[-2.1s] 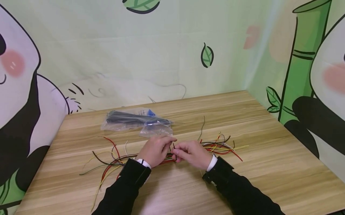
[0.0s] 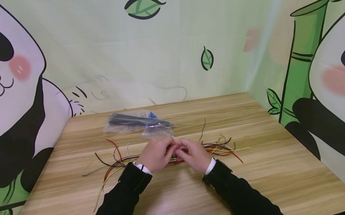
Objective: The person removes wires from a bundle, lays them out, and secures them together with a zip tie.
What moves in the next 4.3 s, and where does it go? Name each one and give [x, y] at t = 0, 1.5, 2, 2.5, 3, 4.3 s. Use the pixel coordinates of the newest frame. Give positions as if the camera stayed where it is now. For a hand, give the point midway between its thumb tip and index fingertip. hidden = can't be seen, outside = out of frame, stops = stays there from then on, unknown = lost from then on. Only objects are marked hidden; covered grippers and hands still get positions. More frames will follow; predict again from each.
bundle of colored wires: [173, 158] [172, 153] [172, 152] [170, 147] [167, 139] [170, 136]
left hand: [174, 144] [171, 141] [182, 153] [190, 169] [186, 171] [186, 188]
right hand: [171, 148] [171, 145] [172, 147] [172, 145] [170, 137] [172, 139]

